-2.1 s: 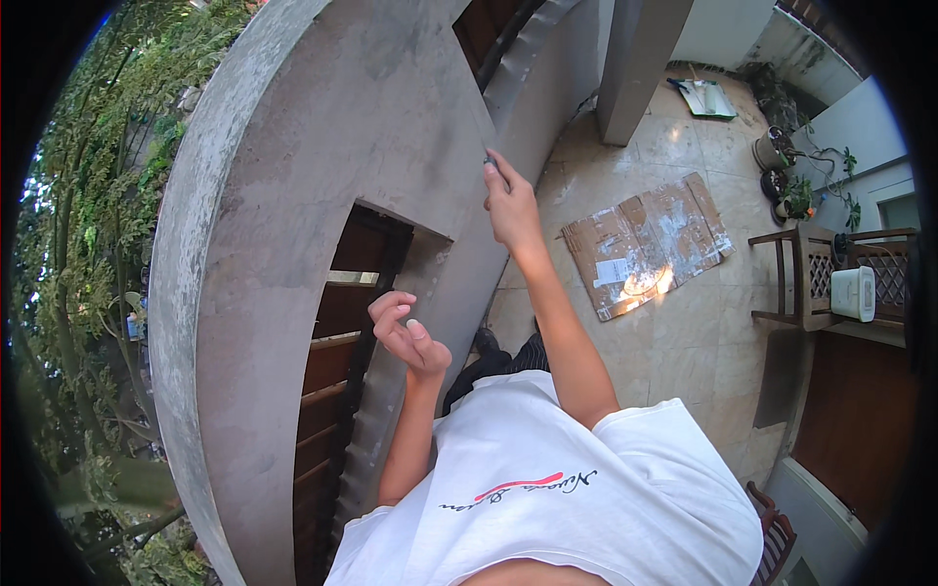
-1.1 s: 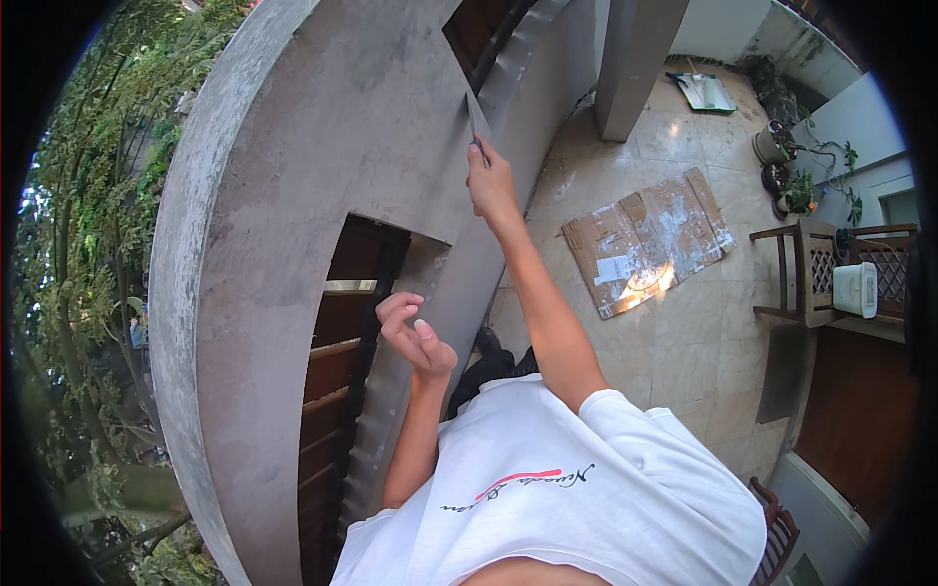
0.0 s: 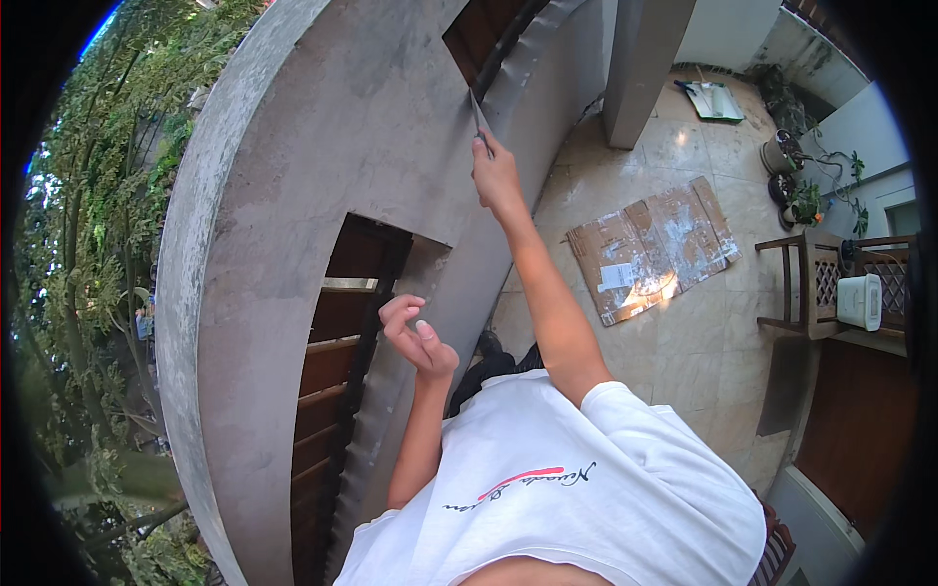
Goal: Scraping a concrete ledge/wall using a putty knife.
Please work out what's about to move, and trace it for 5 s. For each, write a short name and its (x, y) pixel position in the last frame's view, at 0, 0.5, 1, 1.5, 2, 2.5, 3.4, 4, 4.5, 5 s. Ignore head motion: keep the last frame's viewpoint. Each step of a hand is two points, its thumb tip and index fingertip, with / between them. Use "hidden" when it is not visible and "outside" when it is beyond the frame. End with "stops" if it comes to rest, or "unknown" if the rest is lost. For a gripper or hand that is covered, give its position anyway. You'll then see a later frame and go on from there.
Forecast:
putty knife with black handle: (482, 130) (490, 141) (575, 219) (484, 67) (480, 59) (491, 71) (467, 89) (480, 78) stops
left hand: (423, 324)/(413, 311) (465, 196)/(450, 157) (458, 204)/(466, 171) (392, 214)/(397, 204) (420, 208)/(426, 208) (411, 215)/(420, 218) (409, 211)/(417, 215) (404, 219)/(411, 221) (399, 220)/(405, 221) (396, 215)/(404, 217)
right hand: (477, 147)/(480, 138) (493, 152)/(493, 144) (576, 235)/(588, 213) (505, 16)/(499, 28) (519, 18)/(500, 32) (520, 31)/(504, 44) (503, 44)/(495, 56) (515, 39)/(501, 50) (518, 41)/(506, 52) (526, 34)/(507, 45)

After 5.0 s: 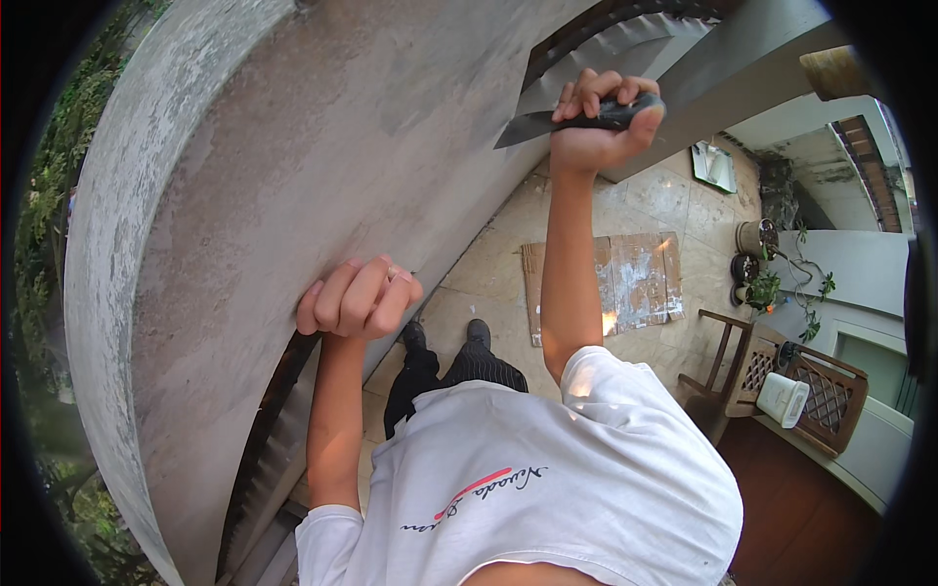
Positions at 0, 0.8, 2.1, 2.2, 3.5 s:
putty knife with black handle: (566, 119) (571, 127) (510, 234) (510, 228) (500, 194)
left hand: (387, 267)/(399, 279) (385, 268)/(403, 280) (405, 311)/(395, 281) (366, 335)/(355, 321) (364, 263)/(374, 281)
right hand: (651, 105)/(610, 91) (631, 110)/(597, 104) (500, 254)/(512, 225) (505, 245)/(517, 217) (495, 218)/(500, 194)

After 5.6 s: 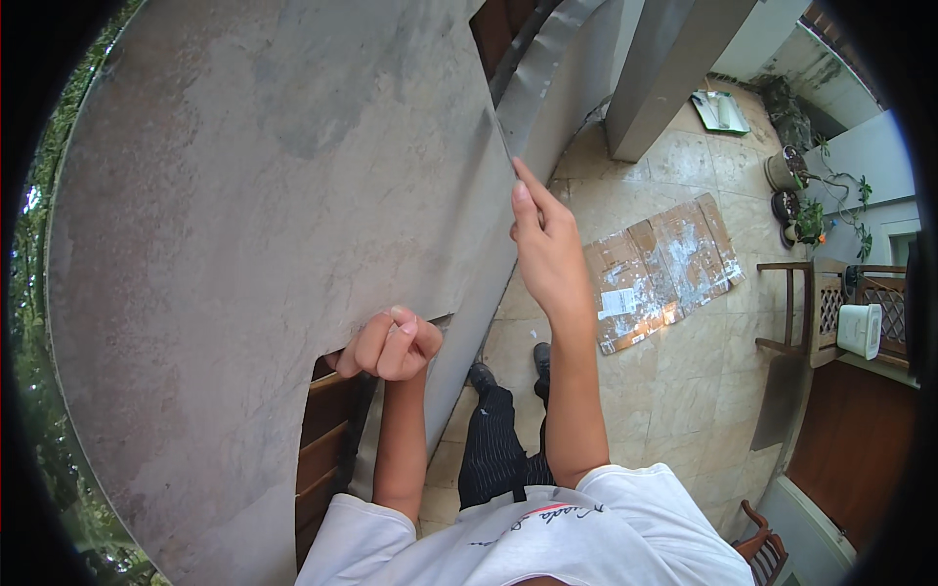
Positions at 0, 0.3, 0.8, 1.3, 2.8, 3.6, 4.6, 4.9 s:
right hand: (521, 188)/(515, 176) (517, 189)/(513, 175) (508, 204)/(504, 187) (523, 178)/(518, 168) (513, 197)/(514, 179) (511, 190)/(509, 177) (504, 190)/(503, 173) (504, 185)/(498, 169)

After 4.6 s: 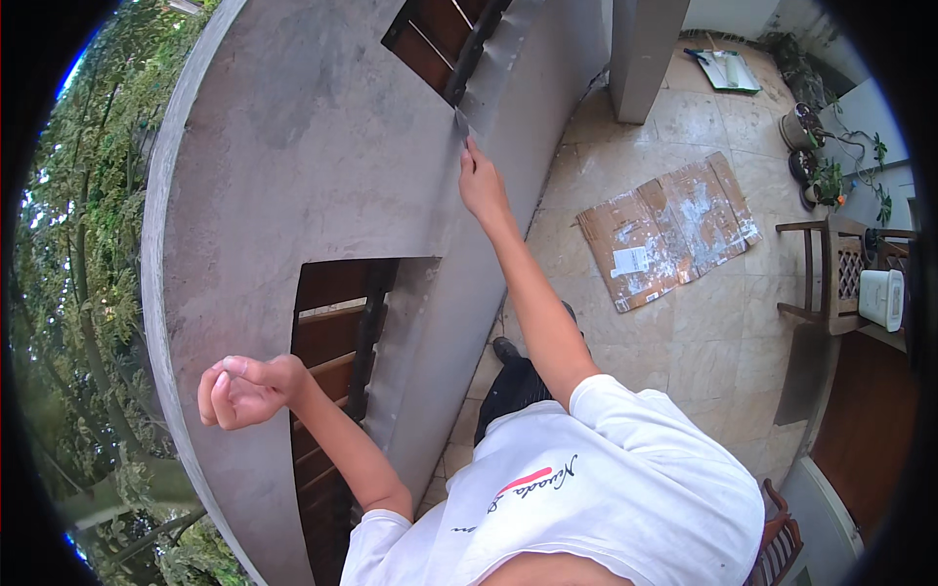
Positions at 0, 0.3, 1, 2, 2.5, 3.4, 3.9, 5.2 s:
putty knife with black handle: (467, 141) (467, 145) (474, 172) (498, 169) (491, 178) (473, 160) (438, 121) (569, 310)
left hand: (227, 360)/(220, 377) (238, 357)/(227, 382) (243, 360)/(227, 386) (244, 361)/(227, 388) (249, 357)/(231, 383) (399, 375)/(382, 383) (426, 383)/(409, 385) (511, 265)/(523, 265)
right hand: (469, 155)/(473, 142) (465, 151)/(466, 139) (472, 170)/(475, 158) (496, 173)/(499, 165) (485, 192)/(489, 178) (463, 183)/(472, 168) (433, 149)/(449, 121) (582, 302)/(587, 326)

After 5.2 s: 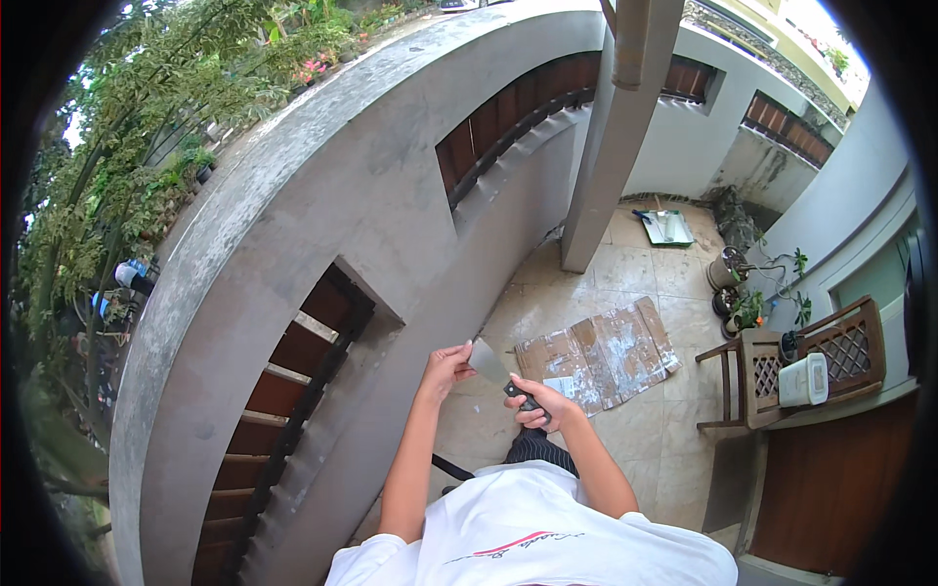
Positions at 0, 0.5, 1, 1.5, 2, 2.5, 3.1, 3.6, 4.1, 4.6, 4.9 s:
putty knife with black handle: (507, 382) (537, 274) (495, 102) (494, 106) (493, 90) (473, 100) (493, 93) (498, 113) (478, 101) (464, 119) (470, 114)
left hand: (465, 340)/(473, 346) (436, 247)/(426, 220) (469, 287)/(471, 251) (438, 259)/(429, 228) (448, 235)/(445, 207) (434, 206)/(431, 188) (435, 221)/(432, 201) (432, 229)/(429, 210) (419, 227)/(418, 210) (415, 212)/(415, 197) (397, 223)/(398, 212)
right hand: (519, 372)/(522, 392) (531, 280)/(534, 269) (486, 106)/(497, 98) (490, 112)/(501, 102) (489, 101)/(496, 93) (472, 115)/(478, 103) (489, 109)/(494, 104) (495, 117)/(498, 111) (476, 115)/(481, 112) (461, 132)/(469, 126) (466, 127)/(473, 123)

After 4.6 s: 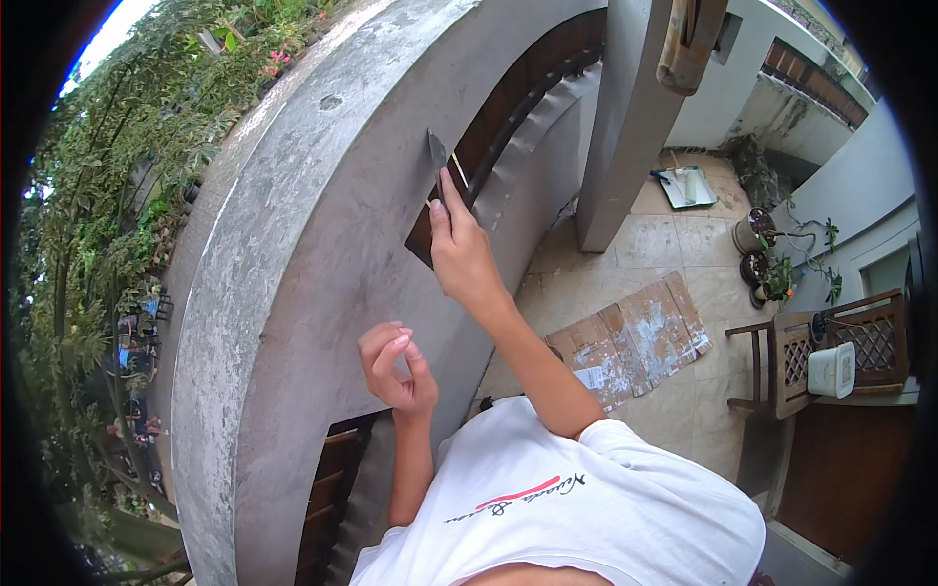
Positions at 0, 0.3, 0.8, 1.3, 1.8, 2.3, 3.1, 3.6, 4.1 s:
putty knife with black handle: (441, 173) (449, 159) (455, 147) (479, 104) (471, 119) (467, 110) (475, 117) (439, 196) (469, 137)
left hand: (406, 345)/(401, 339) (388, 358)/(385, 355) (395, 360)/(394, 362) (403, 366)/(394, 366) (399, 367)/(394, 369) (398, 362)/(394, 366) (400, 365)/(394, 366) (400, 369)/(399, 372) (400, 374)/(400, 377)
right hand: (441, 203)/(451, 176) (447, 188)/(456, 165) (455, 176)/(465, 151) (473, 131)/(483, 113) (467, 143)/(474, 121) (463, 141)/(469, 122) (471, 151)/(475, 131) (447, 242)/(452, 206) (477, 169)/(482, 148)

